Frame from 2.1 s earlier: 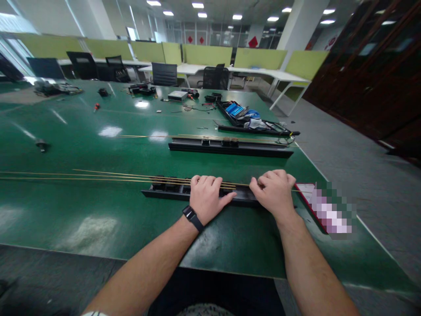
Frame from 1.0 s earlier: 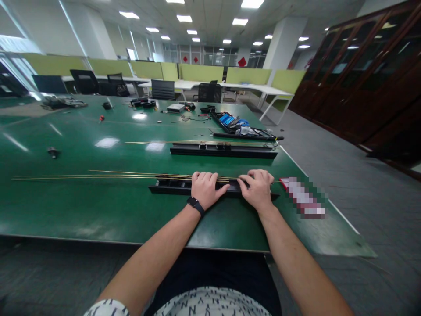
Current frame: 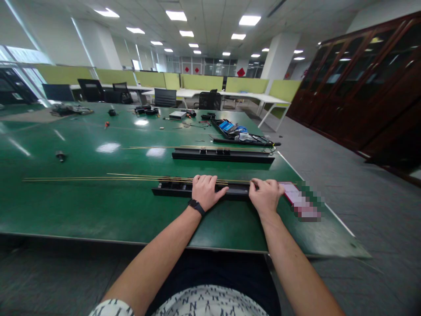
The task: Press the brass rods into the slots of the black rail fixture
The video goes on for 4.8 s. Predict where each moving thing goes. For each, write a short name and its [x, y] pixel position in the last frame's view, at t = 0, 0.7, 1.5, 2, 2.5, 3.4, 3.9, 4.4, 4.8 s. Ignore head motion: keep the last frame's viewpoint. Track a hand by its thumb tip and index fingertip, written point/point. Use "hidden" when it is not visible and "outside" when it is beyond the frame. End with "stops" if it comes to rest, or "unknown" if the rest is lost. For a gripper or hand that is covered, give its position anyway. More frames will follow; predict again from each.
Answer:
thin brass rod: [214, 180] [200, 178] [195, 178] [202, 179] [192, 178] [193, 178] [189, 178] [200, 179] [186, 178]
right hand: [253, 182]/[252, 181] [245, 183]/[244, 178] [245, 183]/[244, 181] [255, 184]/[255, 181] [242, 183]/[241, 179] [246, 183]/[244, 181] [245, 182]/[244, 180] [256, 183]/[256, 181] [238, 184]/[236, 179]

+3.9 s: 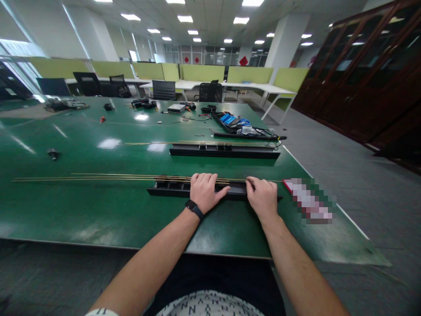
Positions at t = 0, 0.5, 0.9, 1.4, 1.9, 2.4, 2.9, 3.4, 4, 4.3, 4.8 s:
thin brass rod: [187, 177] [198, 178] [183, 177] [181, 177] [184, 177] [191, 178] [184, 177] [179, 177] [177, 177] stops
right hand: [249, 181]/[247, 179] [261, 182]/[260, 180] [241, 184]/[238, 178] [241, 184]/[239, 179] [244, 182]/[242, 178] [257, 182]/[256, 179] [244, 184]/[242, 179] [242, 186]/[240, 179] [240, 186]/[239, 178] [237, 188]/[236, 178] [241, 185]/[240, 178]

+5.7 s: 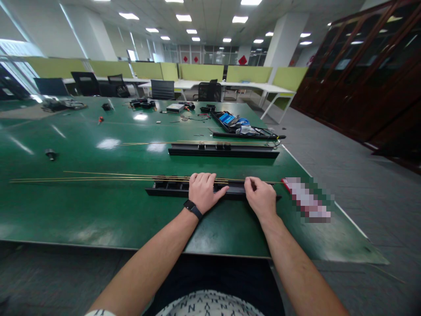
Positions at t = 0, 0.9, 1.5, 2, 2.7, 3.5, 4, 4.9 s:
thin brass rod: [182, 177] [191, 178] [196, 178] [203, 178] [215, 179] [223, 179] [227, 179] [214, 179]
right hand: [248, 179]/[247, 180] [252, 177]/[252, 179] [251, 178]/[251, 181] [256, 177]/[256, 181] [260, 176]/[259, 178] [259, 176]/[258, 180] [255, 177]/[254, 180] [243, 181]/[246, 176]

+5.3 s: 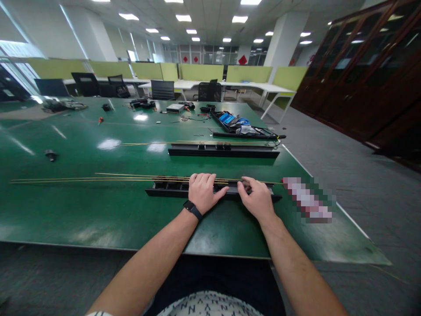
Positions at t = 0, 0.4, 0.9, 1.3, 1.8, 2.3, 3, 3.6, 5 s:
thin brass rod: [206, 178] [197, 178] [185, 177] [176, 177] [167, 177] [158, 176] [149, 176] [145, 176] [139, 176]
right hand: [240, 183]/[242, 177] [240, 182]/[242, 179] [239, 184]/[240, 177] [243, 181]/[244, 179] [242, 183]/[242, 178] [238, 186]/[237, 177] [242, 185]/[241, 175] [240, 186]/[237, 176] [230, 190]/[227, 177]

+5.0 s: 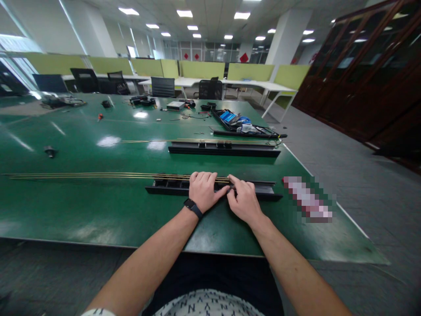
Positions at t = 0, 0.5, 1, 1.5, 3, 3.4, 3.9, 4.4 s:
right hand: [231, 189]/[227, 176] [231, 188]/[228, 176] [229, 188]/[226, 176] [228, 174]/[227, 180] [236, 177]/[236, 174] [235, 179]/[232, 175] [236, 178]/[234, 177] [237, 178]/[235, 176]

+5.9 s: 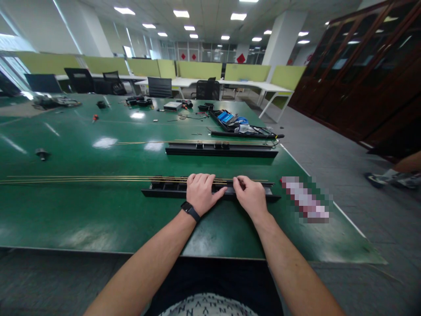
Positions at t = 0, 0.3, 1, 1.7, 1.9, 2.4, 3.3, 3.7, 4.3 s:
thin brass rod: [139, 176] [144, 176] [146, 176] [148, 177] [148, 177] [149, 177] [140, 177] [137, 176] [136, 176]

